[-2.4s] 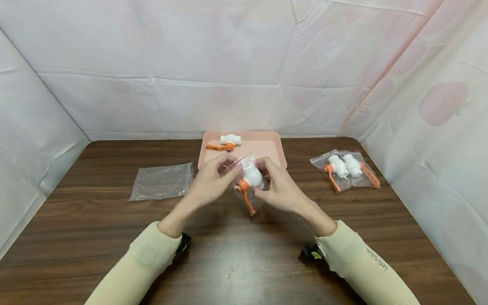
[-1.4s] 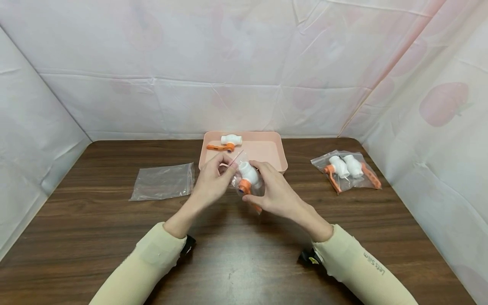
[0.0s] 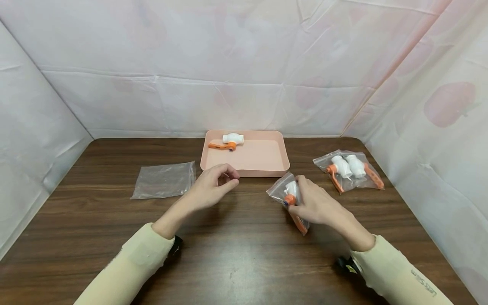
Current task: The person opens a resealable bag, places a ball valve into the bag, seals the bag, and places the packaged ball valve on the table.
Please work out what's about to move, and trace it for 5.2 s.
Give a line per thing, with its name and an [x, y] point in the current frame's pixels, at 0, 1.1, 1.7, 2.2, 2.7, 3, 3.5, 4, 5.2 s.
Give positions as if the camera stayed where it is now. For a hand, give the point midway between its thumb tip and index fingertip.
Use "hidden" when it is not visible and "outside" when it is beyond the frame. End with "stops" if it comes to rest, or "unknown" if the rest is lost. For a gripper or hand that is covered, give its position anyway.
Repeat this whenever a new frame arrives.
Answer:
bagged white and orange ball valve: [291, 199] [336, 206] [356, 204] [368, 203] [377, 209] stops
left hand: [237, 181] [225, 185] [220, 185] [216, 187] [217, 187] [216, 187] [207, 184] [195, 187] [178, 180]
right hand: [294, 195] [340, 207] [364, 205] [372, 200] [329, 185] [304, 184] [292, 187] [292, 189] [295, 191]

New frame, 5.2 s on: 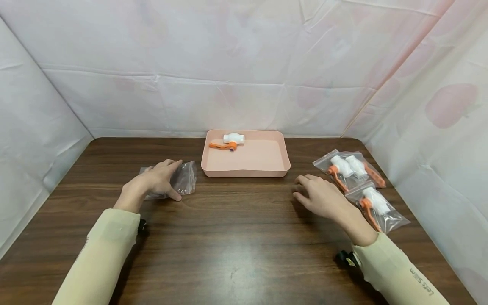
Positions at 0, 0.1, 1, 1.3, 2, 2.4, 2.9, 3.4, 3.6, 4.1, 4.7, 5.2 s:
clear resealable bag: [175, 180] [174, 181] [179, 180] [182, 180] [198, 185] [212, 190] [227, 197] [234, 199] stops
left hand: [179, 179] [179, 179] [183, 180] [186, 179] [203, 183] [216, 190] [229, 198] [236, 201] [237, 201] [241, 202] [242, 200] [238, 198]
right hand: [295, 191] [295, 191] [291, 190] [289, 190] [280, 191] [268, 195] [256, 194] [248, 197] [249, 196] [246, 200] [246, 200] [246, 196]

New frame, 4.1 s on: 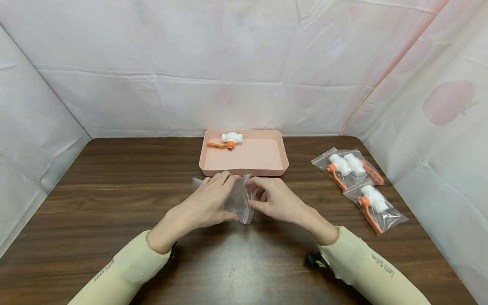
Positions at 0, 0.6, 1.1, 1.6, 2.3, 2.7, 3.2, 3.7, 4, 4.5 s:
left hand: [239, 201] [239, 199] [236, 197] [234, 196] [238, 193] [239, 194] [237, 191] [234, 192] stops
right hand: [243, 199] [244, 199] [244, 195] [248, 189] [244, 192] [240, 192] [241, 189] [243, 190] [250, 182] [254, 161]

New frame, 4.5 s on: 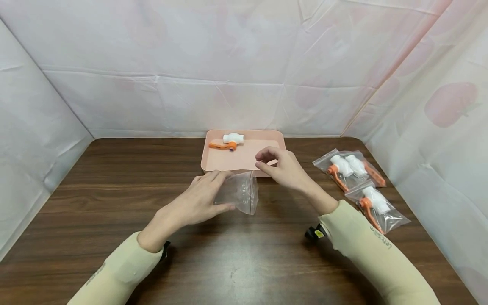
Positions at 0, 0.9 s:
right hand: [255, 162] [241, 148]

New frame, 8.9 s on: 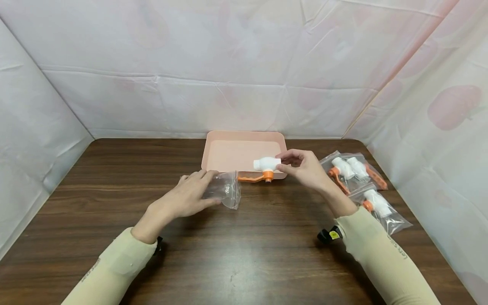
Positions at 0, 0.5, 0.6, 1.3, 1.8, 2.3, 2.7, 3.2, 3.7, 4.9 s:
clear resealable bag: [219, 188] [218, 188] [218, 188] [221, 189] [225, 189] [229, 189] [231, 189] [234, 188] [235, 188] [232, 179]
white ball valve with orange handle: [265, 168] [258, 176] [257, 178] [248, 183] [245, 184] [241, 185] [238, 184] [237, 184] [236, 186] [232, 173]
left hand: [218, 190] [217, 189] [218, 189] [221, 190] [225, 190] [228, 192] [232, 190] [234, 191] [237, 193] [233, 177]
right hand: [276, 164] [267, 171] [266, 173] [257, 178] [254, 179] [250, 180] [248, 180] [246, 179] [247, 176] [247, 186]

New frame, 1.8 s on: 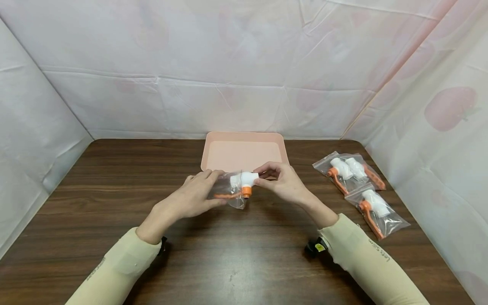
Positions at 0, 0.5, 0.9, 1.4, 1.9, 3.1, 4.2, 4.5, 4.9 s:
clear resealable bag: [224, 189] [228, 189] [231, 189] [233, 188] [234, 188] [232, 179] [243, 182] [245, 182] [247, 181]
white ball valve with orange handle: [244, 184] [241, 185] [238, 184] [237, 184] [236, 186] [231, 173] [238, 181] stops
left hand: [224, 190] [228, 192] [232, 190] [234, 191] [237, 193] [233, 177] [228, 163] [222, 163] [220, 162]
right hand: [253, 180] [249, 180] [247, 180] [246, 179] [246, 177] [246, 186] [255, 164] [257, 164] [262, 161]

